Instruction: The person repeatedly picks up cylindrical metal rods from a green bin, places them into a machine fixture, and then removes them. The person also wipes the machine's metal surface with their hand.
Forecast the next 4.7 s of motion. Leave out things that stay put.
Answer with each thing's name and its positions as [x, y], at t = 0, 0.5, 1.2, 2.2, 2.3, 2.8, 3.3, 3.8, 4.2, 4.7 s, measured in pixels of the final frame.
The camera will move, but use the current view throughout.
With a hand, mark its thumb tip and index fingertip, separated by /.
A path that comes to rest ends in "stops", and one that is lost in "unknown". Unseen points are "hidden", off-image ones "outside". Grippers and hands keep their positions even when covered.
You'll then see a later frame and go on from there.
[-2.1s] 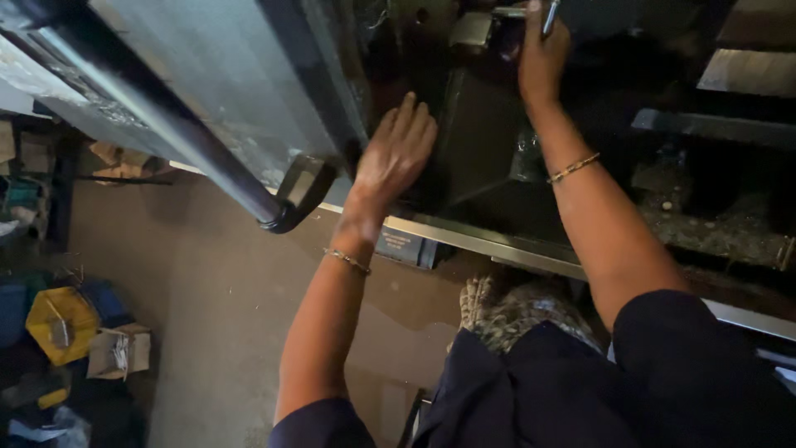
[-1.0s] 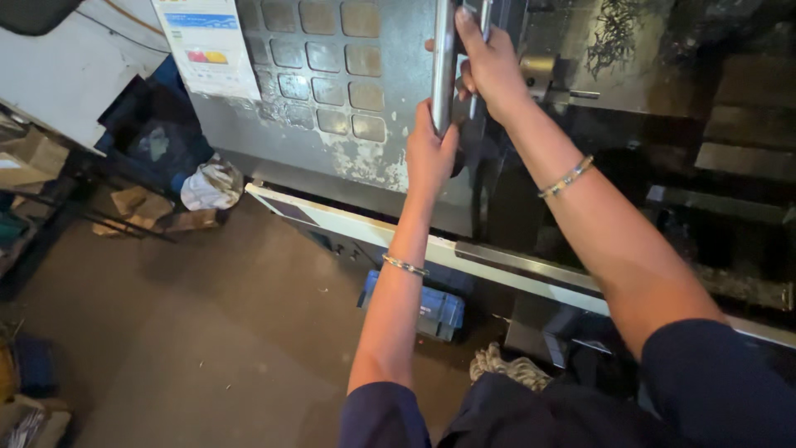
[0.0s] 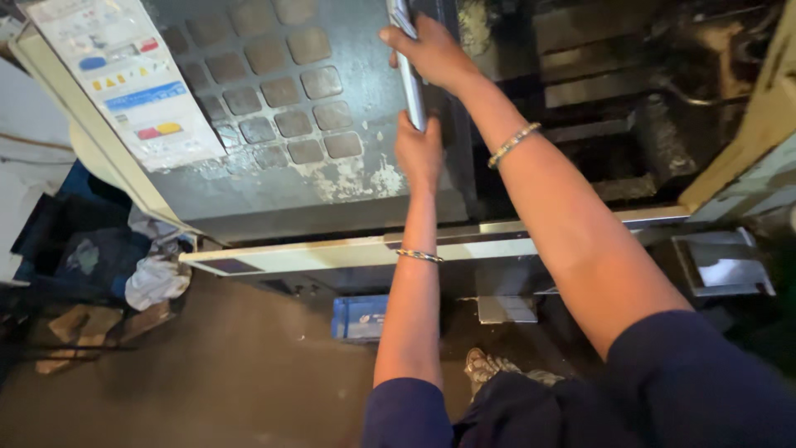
grey sliding machine door with handle: [276, 75] [295, 70] [341, 83] [329, 59] [332, 62] [533, 78] stops
shiny machined metal rod: hidden hidden [507, 49] [604, 143] [608, 141] [671, 161] [736, 134] [727, 220] [726, 239] [738, 247]
left hand: [434, 110]/[421, 117] [457, 109]/[442, 102] [515, 118]/[498, 90] [462, 93]/[445, 70] [460, 97]/[445, 73] [575, 119]/[563, 88] [679, 197]/[701, 173] [707, 250]/[715, 232] [699, 249]/[704, 231] [693, 239]/[702, 223]
right hand: [384, 34]/[398, 41] [408, 31]/[418, 28] [493, 49]/[505, 30] [595, 126]/[632, 72] [594, 126]/[635, 71] [633, 121]/[681, 58] [717, 151]/[742, 128] [728, 214]/[736, 201] [719, 241]/[732, 235] [724, 241]/[733, 236]

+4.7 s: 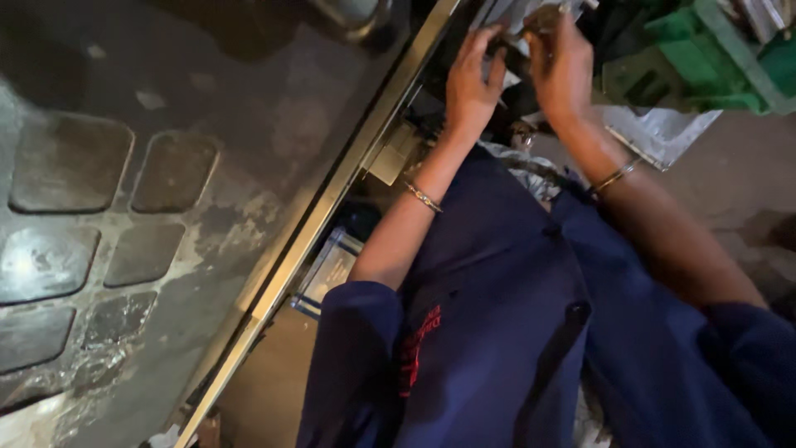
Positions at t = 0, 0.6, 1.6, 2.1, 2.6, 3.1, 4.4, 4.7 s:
shiny machined metal rod: [547, 31] [531, 38] [548, 31] [551, 34] [556, 45] hidden outside outside
left hand: [502, 52]/[498, 26] [519, 46]/[521, 22] [533, 42]/[537, 15] [538, 43]/[543, 20] [546, 49]/[551, 30] [575, 19]/[574, 13] outside outside
right hand: [532, 37]/[537, 24] [518, 55]/[526, 37] [521, 48]/[531, 33] [526, 52]/[536, 35] [530, 59]/[541, 45] [537, 35]/[527, 39] outside [764, 4]/outside

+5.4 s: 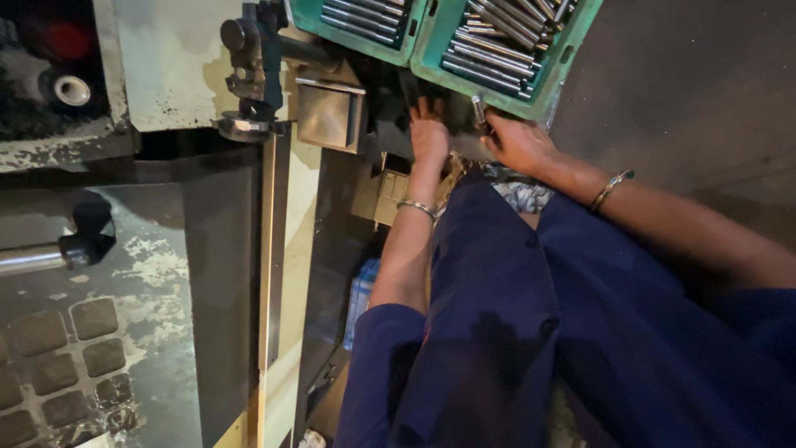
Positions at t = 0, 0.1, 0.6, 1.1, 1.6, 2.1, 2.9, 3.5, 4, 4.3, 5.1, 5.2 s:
shiny machined metal rod: [480, 116] [481, 118] [487, 129] [466, 164] [415, 207] [404, 209] [419, 188] [435, 189] [446, 198] [398, 223] [379, 240] [380, 239]
small flat metal snap gauge: hidden hidden hidden [437, 171] [417, 196] [418, 205] hidden hidden hidden hidden hidden hidden
dark notched snap gauge plate: [449, 197] [449, 197] [449, 197] [449, 197] [449, 197] [449, 197] [449, 197] [436, 206] [423, 214] [397, 223] stops
left hand: [439, 122]/[437, 99] [437, 132]/[436, 107] [438, 127]/[433, 104] [424, 167]/[424, 160] [406, 178]/[421, 172] [407, 182]/[426, 180] [389, 172]/[392, 166] [443, 184]/[424, 169] [414, 210]/[417, 202] [382, 208]/[402, 205] [377, 205]/[398, 200] [381, 203]/[401, 197]
right hand: [484, 140]/[487, 122] [485, 141]/[488, 122] [491, 156]/[496, 134] [471, 194]/[472, 172] [422, 218]/[426, 208] [413, 219]/[415, 213] [418, 195]/[428, 202] [437, 199]/[443, 203] [444, 203]/[441, 200] [405, 233]/[410, 229] [385, 249]/[391, 238] [386, 247]/[392, 238]

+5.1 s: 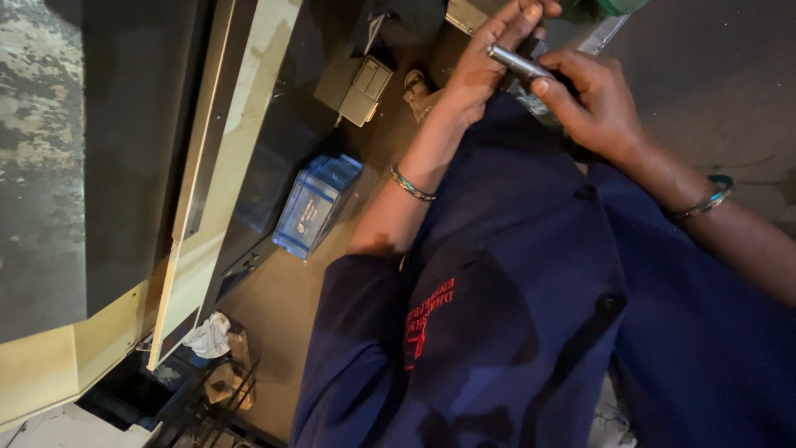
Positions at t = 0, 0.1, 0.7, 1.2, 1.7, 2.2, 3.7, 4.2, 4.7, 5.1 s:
shiny machined metal rod: [525, 67] [529, 66] [528, 49] [526, 56] [535, 62] [565, 45] hidden hidden hidden hidden
dark notched snap gauge plate: [529, 47] [534, 46] [530, 62] [539, 68] [558, 54] [540, 57] hidden hidden hidden hidden
left hand: [533, 11]/[554, 16] [537, 10]/[559, 13] [537, 10]/[562, 5] [548, 15]/[569, 12] [553, 16]/[572, 17] [519, 25]/[528, 16] outside outside outside outside
right hand: [536, 82]/[539, 70] [540, 80]/[542, 69] [549, 67]/[537, 77] [548, 73]/[537, 90] [537, 82]/[545, 78] [556, 69]/[565, 80] outside unknown

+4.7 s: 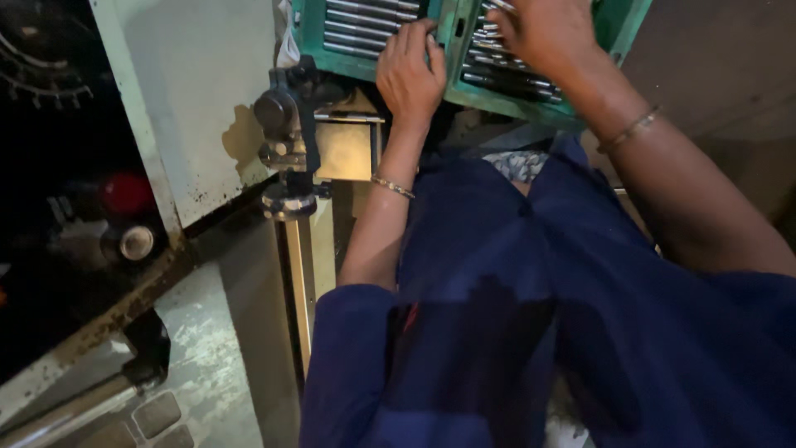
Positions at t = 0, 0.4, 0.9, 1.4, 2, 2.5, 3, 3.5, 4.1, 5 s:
dull metal rod: hidden hidden hidden hidden [542, 77] [522, 89] [534, 92] [533, 115] stops
left hand: [431, 38]/[429, 23] [431, 31]/[430, 16] [445, 73]/[444, 64] [507, 90]/[500, 53] [530, 94]/[526, 68] [518, 98]/[513, 82] [510, 102]/[513, 86] [515, 103]/[516, 83] [510, 105]/[512, 76] [509, 102]/[512, 77]
right hand: [496, 18]/[507, 5] [531, 40]/[528, 31] [583, 51]/[588, 23] [570, 51]/[572, 31] [545, 85]/[549, 67] [523, 87]/[534, 72] [539, 89]/[545, 79] [521, 142]/[517, 115] [525, 136]/[522, 119] [523, 133]/[521, 117]

